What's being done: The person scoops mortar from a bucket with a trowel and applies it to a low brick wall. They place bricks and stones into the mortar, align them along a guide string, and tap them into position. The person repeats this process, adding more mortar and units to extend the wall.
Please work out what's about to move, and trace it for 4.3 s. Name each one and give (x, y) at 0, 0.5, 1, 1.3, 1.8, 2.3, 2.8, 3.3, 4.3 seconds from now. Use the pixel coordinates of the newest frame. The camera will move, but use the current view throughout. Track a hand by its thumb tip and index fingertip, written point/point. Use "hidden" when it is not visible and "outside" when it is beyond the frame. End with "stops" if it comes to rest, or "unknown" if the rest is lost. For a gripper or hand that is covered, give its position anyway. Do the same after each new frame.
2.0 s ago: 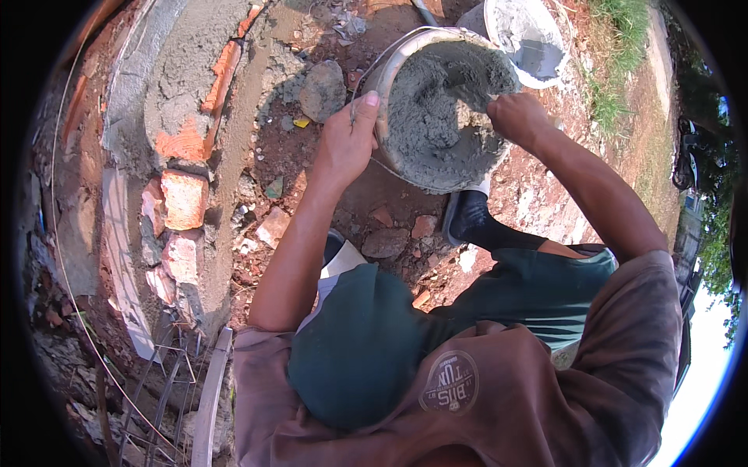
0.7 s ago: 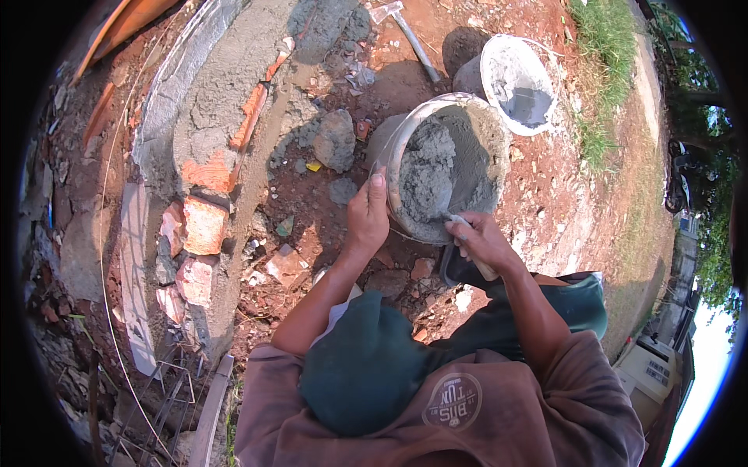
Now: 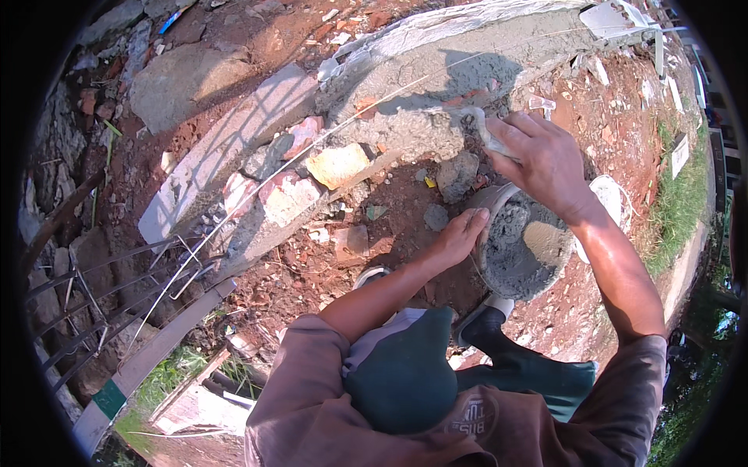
steel trowel with wooden handle: (462, 126) (566, 237) (544, 249) (511, 262) (533, 268) (524, 244) (556, 280) (535, 243) (505, 258)
left hand: (482, 211)/(485, 219) (476, 208)/(481, 212) (469, 208)/(474, 211) (471, 208)/(475, 211) (469, 213)/(475, 217) (326, 260)/(335, 263) (235, 217)/(219, 215) (246, 220)/(225, 214) (470, 249)/(463, 212)
right hand: (500, 163)/(501, 134) (575, 279)/(581, 273) (559, 263)/(562, 262) (531, 279)/(535, 276) (552, 297)/(552, 300) (557, 269)/(561, 270) (571, 308)/(570, 315) (551, 274)/(558, 278) (521, 285)/(524, 293)

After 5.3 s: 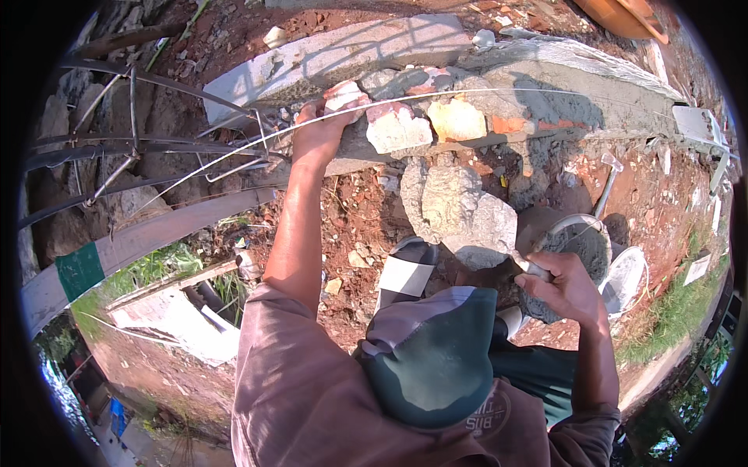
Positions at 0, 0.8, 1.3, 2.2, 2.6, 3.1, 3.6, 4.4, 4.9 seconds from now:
steel trowel with wooden handle: (489, 233) (393, 198) (404, 88) (469, 130) (497, 125) (494, 112) (494, 153) (528, 174) (522, 174)
small pink-white brick fragment: (345, 100) (278, 233) (303, 218) (343, 152) (349, 148) (353, 147) (363, 227) (362, 208) (357, 224)
left hand: (360, 102)/(333, 106) (279, 242)/(254, 240) (308, 229)/(279, 223) (339, 159)/(319, 152) (360, 173)/(327, 134) (360, 177)/(346, 139) (367, 247)/(355, 220) (365, 232)/(351, 203) (359, 243)/(351, 217)
right hand: (525, 281)/(531, 273) (450, 224)/(463, 236) (423, 105)/(420, 99) (467, 154)/(469, 123) (522, 194)/(531, 174) (521, 189)/(528, 167) (526, 221)/(531, 201) (544, 246)/(547, 225) (540, 244)/(543, 223)

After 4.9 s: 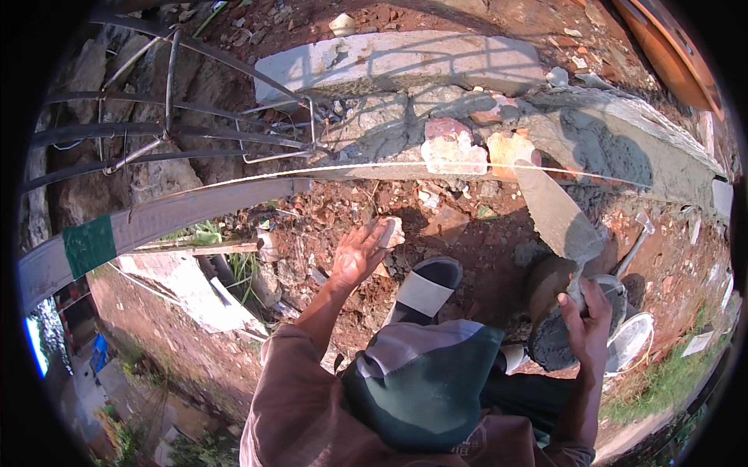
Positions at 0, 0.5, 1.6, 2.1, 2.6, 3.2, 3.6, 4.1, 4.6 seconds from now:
steel trowel with wooden handle: (566, 224) (560, 219) (554, 218) (558, 213) (561, 214) (563, 217) (563, 213) (606, 349) (556, 334)
small pink-white brick fragment: (389, 232) (385, 245) (385, 245) (385, 245) (375, 245) (390, 107) (392, 100) (391, 111) (391, 111)
gray mortar-coated stone: (381, 114) (381, 114) (400, 153) stops
left hand: (387, 251)/(384, 223) (399, 165)/(359, 129) (387, 176)/(401, 113) (373, 183)/(363, 153) (376, 262)/(365, 221) (384, 122)/(363, 96) (385, 104)/(363, 91) (577, 299)/(569, 256) (585, 255)/(568, 274)
right hand: (565, 298)/(573, 278) (563, 296)/(571, 275) (558, 294)/(568, 275) (560, 290)/(569, 272) (561, 295)/(568, 274) (562, 296)/(571, 277) (561, 299)/(569, 282) (592, 395)/(595, 396) (569, 360)/(566, 361)

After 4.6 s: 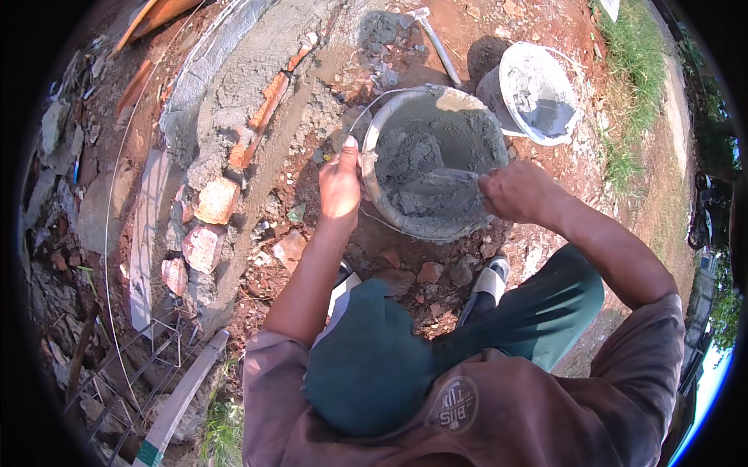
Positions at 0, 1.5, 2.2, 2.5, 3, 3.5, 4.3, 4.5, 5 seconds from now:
steel trowel with wooden handle: (450, 193) (282, 127) (235, 162) (221, 227) (238, 156) (404, 106) (444, 152) (448, 217) (429, 224)
gray mortar bucket: (435, 163) (409, 191) (409, 198) (417, 186) (402, 193) (389, 195) (438, 196) (447, 199) (445, 218)
left hand: (346, 140)/(367, 163) (326, 200)/(346, 211) (333, 197)/(353, 198) (334, 203)/(347, 200) (324, 201)/(346, 201) (304, 169)/(320, 185) (383, 123)/(388, 137) (404, 126)/(406, 142) (400, 163)/(408, 174)
right hand: (492, 188)/(497, 189) (346, 107)/(355, 99) (261, 168)/(284, 182) (253, 235)/(268, 215) (276, 160)/(296, 141) (484, 162)/(494, 167) (473, 198)/(473, 190) (484, 242)/(486, 230) (460, 243)/(465, 235)

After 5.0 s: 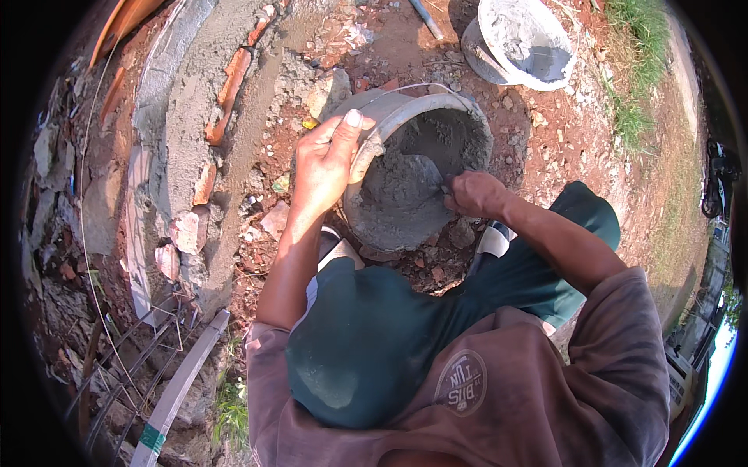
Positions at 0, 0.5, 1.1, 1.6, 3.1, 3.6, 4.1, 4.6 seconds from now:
steel trowel with wooden handle: (415, 182) (396, 164) (177, 175) (190, 189) (171, 170) (255, 123) (426, 96) (419, 98)
gray mortar bucket: (416, 169) (367, 144) (354, 170) (349, 178) (354, 166) (356, 171) (400, 133) (414, 130)
left hand: (354, 114)/(371, 126) (267, 152)/(294, 145) (285, 173)/(308, 163) (294, 169)/(312, 161) (290, 168)/(314, 162) (286, 168)/(312, 163) (312, 116)/(339, 123) (333, 76)/(353, 91)
right hand: (450, 199)/(456, 191) (454, 187)/(464, 188) (193, 145)/(195, 128) (212, 195)/(233, 188) (186, 166)/(211, 149) (310, 121)/(320, 111) (454, 100)/(456, 101) (463, 126)/(458, 114)

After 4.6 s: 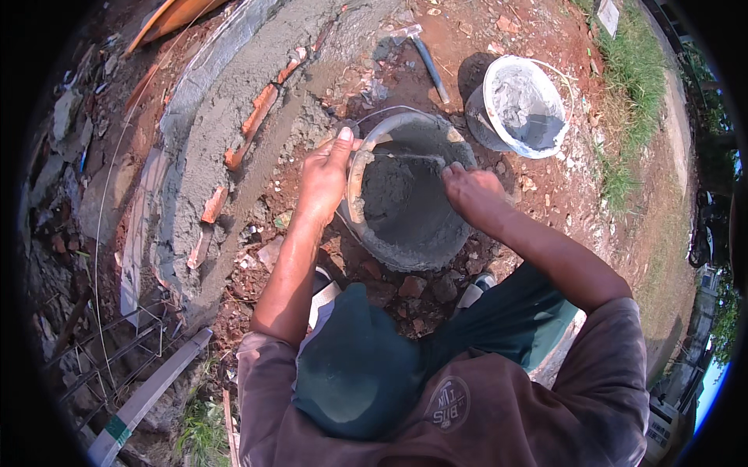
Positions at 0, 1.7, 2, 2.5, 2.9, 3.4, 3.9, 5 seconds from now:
steel trowel with wooden handle: (418, 160) (303, 33) (327, 16) outside (322, 28) (454, 133) (434, 225) (325, 130)
gray mortar bucket: (411, 190) (375, 203) (376, 203) (378, 202) (374, 202) (377, 185) (426, 202) (250, 317)
left hand: (347, 132)/(362, 148) (296, 191)/(318, 193) (298, 194)/(322, 195) (300, 197)/(321, 198) (298, 196)/(320, 197) (293, 154)/(319, 162) (396, 149)/(406, 169) (181, 416)/(195, 387)
right hand: (455, 189)/(451, 177) (333, 52)/(331, 72) (361, 19)/(387, 22) outside (347, 25)/(374, 37) (498, 205)/(504, 206) (468, 238)/(467, 226) (318, 147)/(321, 164)

